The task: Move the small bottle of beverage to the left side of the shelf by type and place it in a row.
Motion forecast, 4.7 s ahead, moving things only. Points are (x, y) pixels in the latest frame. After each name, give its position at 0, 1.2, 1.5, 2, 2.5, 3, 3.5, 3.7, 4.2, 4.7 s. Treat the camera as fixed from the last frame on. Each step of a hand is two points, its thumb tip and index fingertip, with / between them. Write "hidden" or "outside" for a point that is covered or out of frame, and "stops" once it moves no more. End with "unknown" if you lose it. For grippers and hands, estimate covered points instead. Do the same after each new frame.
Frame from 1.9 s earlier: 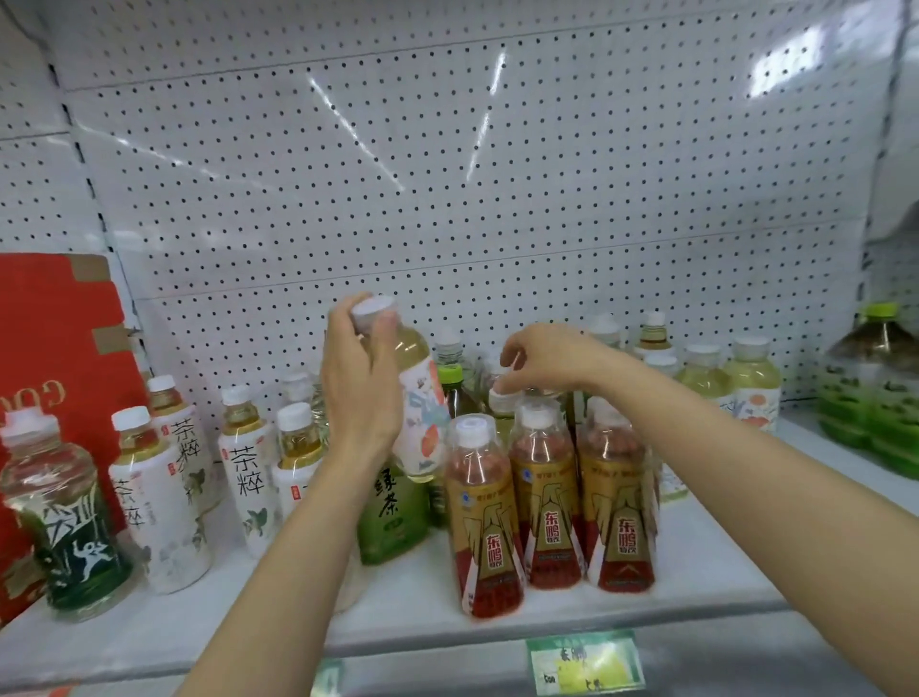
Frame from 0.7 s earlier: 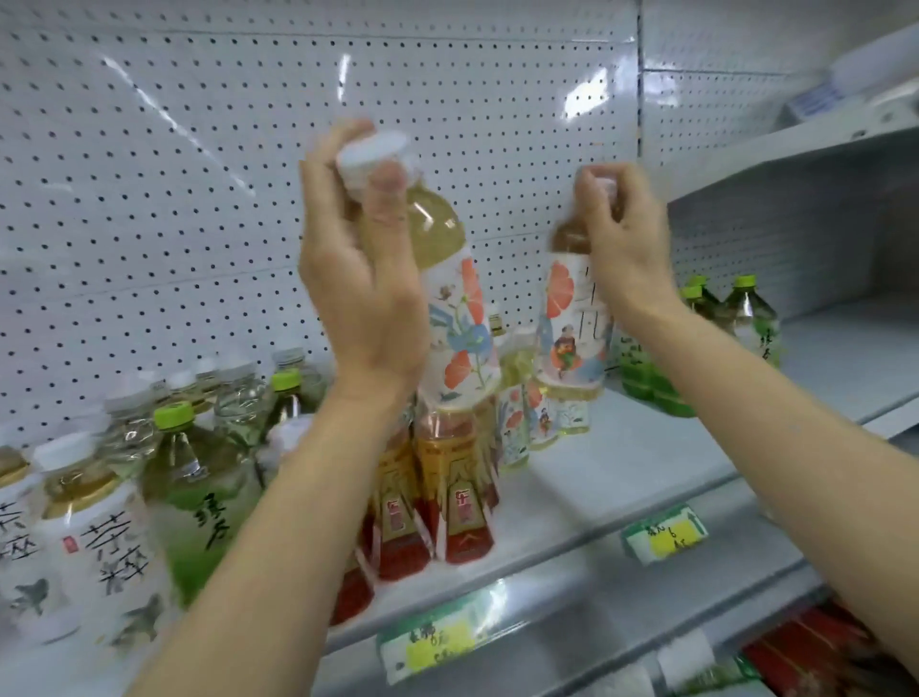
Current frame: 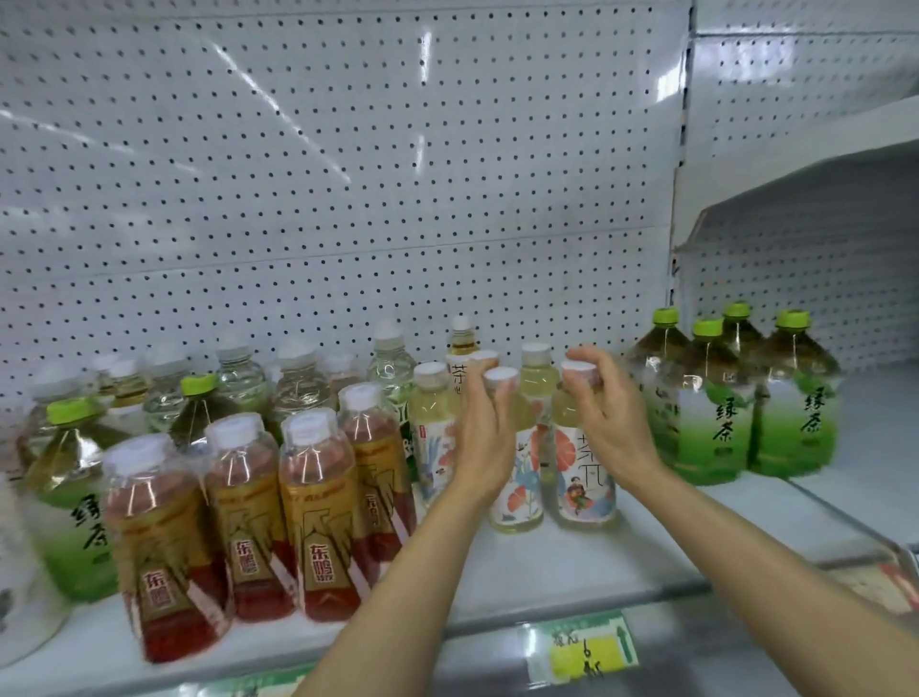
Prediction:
slim white-label tea bottle: (461, 356) (466, 356) (462, 319) (335, 173) (34, 238) outside outside outside outside outside
green sports drink bottle with white cap: (393, 395) (393, 395) (393, 395) (393, 395) (403, 368) (335, 238) outside outside outside outside
left hand: (507, 374)/(502, 359) (474, 337)/(458, 336) (458, 268)/(443, 267) (297, 40)/(311, 37) outside outside outside outside outside outside
right hand: (567, 366)/(565, 352) (566, 377)/(560, 364) (555, 359)/(555, 366) (429, 323)/(439, 317) (386, 319)/(404, 324) (314, 101)/(333, 124) outside outside outside outside

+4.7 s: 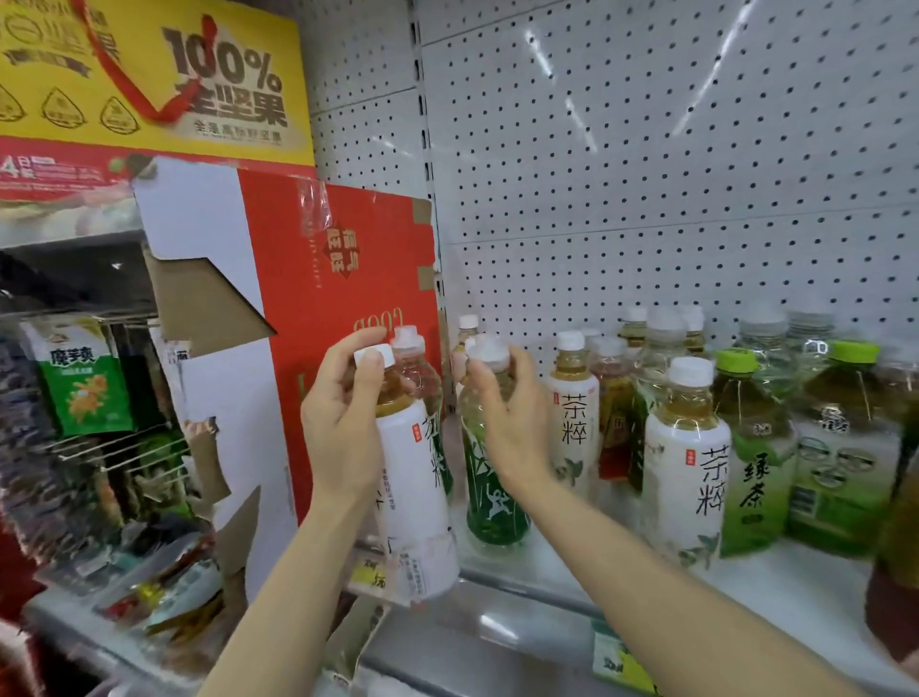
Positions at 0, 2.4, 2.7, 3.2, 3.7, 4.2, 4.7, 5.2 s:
slim white-label tea bottle: (409, 474) hidden hidden hidden (552, 446) (549, 444) (558, 456) (609, 482)

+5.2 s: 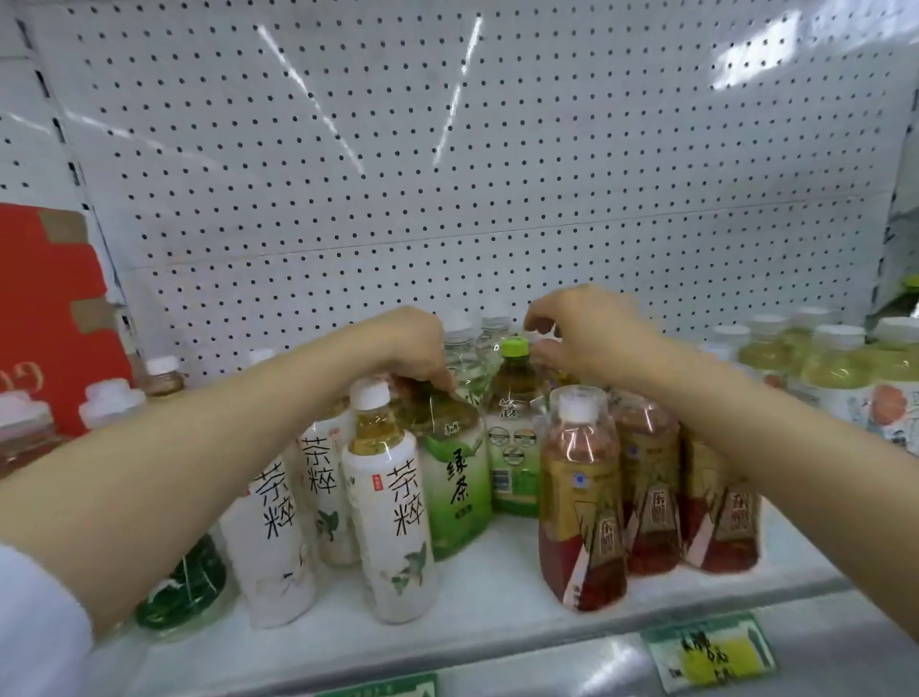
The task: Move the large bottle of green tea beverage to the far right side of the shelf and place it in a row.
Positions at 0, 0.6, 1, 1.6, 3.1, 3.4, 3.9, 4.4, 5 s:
large green tea bottle with green cap: (445, 463) (435, 366) (436, 318) (453, 229) (912, 399) outside (898, 411) (875, 411) (881, 387)
large green tea bottle with green cap: (517, 428) (521, 423) (551, 322) (696, 167) outside outside outside outside outside
left hand: (464, 389)/(423, 383) (454, 264)/(441, 247) (446, 190)/(421, 176) (473, 26)/(431, 12) outside outside outside outside outside
right hand: (533, 338)/(526, 317) (507, 364)/(521, 357) (540, 225)/(548, 232) outside/(698, 14) outside outside outside outside outside

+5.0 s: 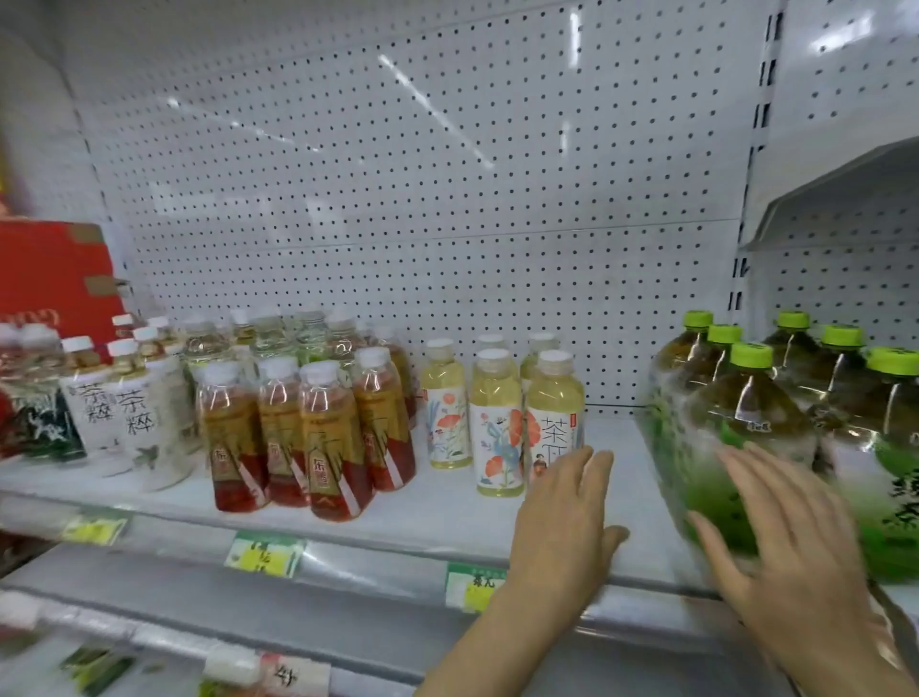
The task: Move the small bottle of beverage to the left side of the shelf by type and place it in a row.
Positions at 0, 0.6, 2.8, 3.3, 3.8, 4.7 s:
left hand: (626, 555)/(604, 464) (311, 445)/(301, 401) unknown
right hand: (695, 508)/(726, 445) (380, 453)/(400, 411) unknown

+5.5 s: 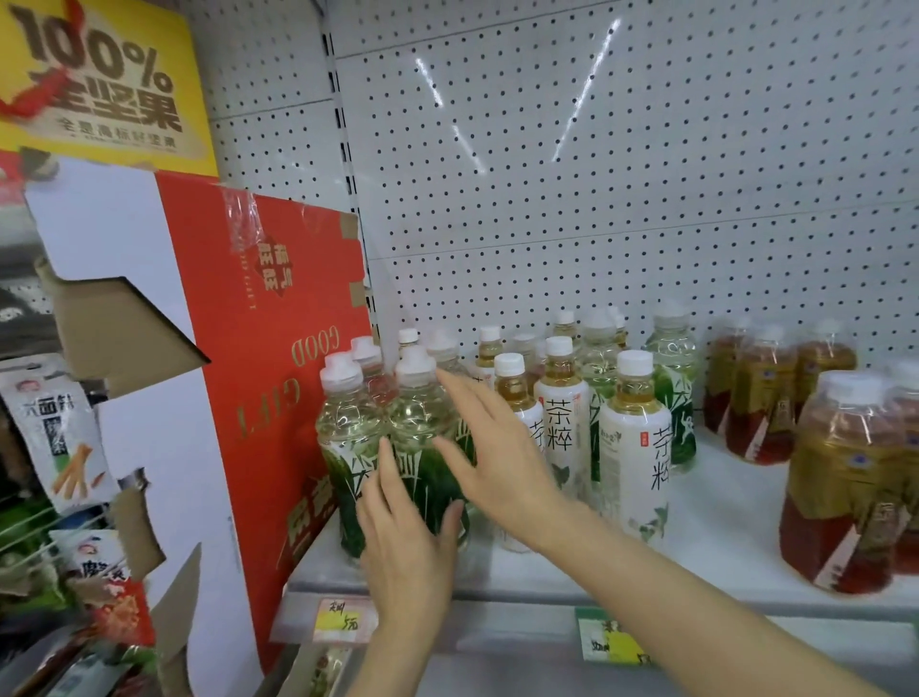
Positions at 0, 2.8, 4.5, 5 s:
green sports drink bottle with white cap: (428, 460) (450, 441) stops
red and gold energy drink bottle: hidden hidden (718, 374) (802, 433)
small yellow tea bottle with floral label: hidden hidden (522, 351) (571, 336)
left hand: (462, 505)/(384, 437) (544, 350)/(547, 340) (519, 323)/(523, 320) unknown
right hand: (433, 434)/(439, 362) (585, 479)/(633, 382) (715, 356)/(755, 303) unknown

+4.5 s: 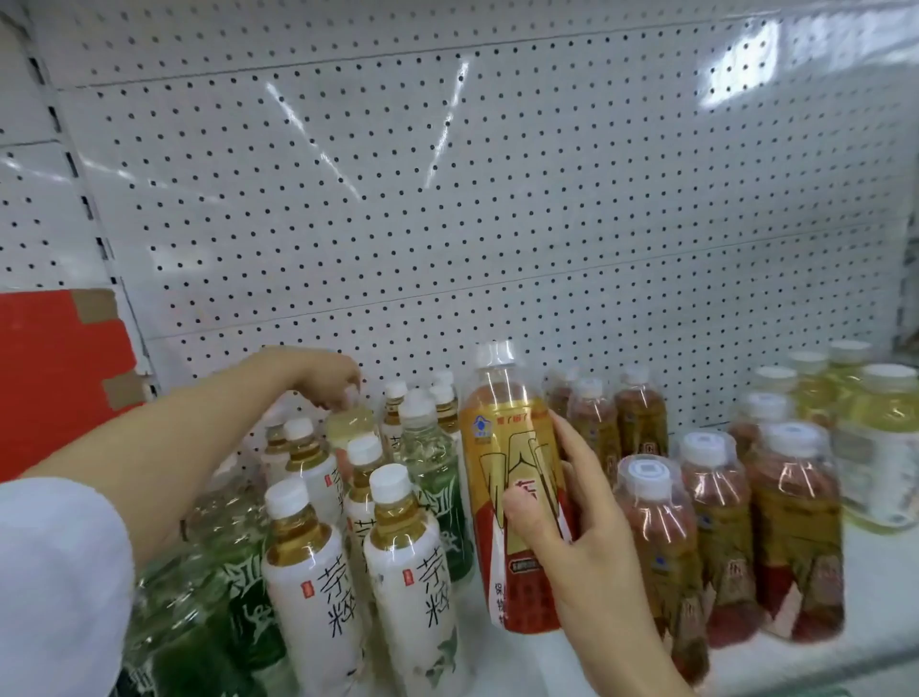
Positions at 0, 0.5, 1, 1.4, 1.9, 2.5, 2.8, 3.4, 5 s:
red and gold energy drink bottle: (517, 489) (608, 541) (696, 591) (628, 543) (636, 542) (646, 542) stops
small yellow tea bottle with floral label: (353, 431) (378, 434) (441, 442) (531, 546) (660, 611) (764, 613) (787, 637) (765, 625) hidden

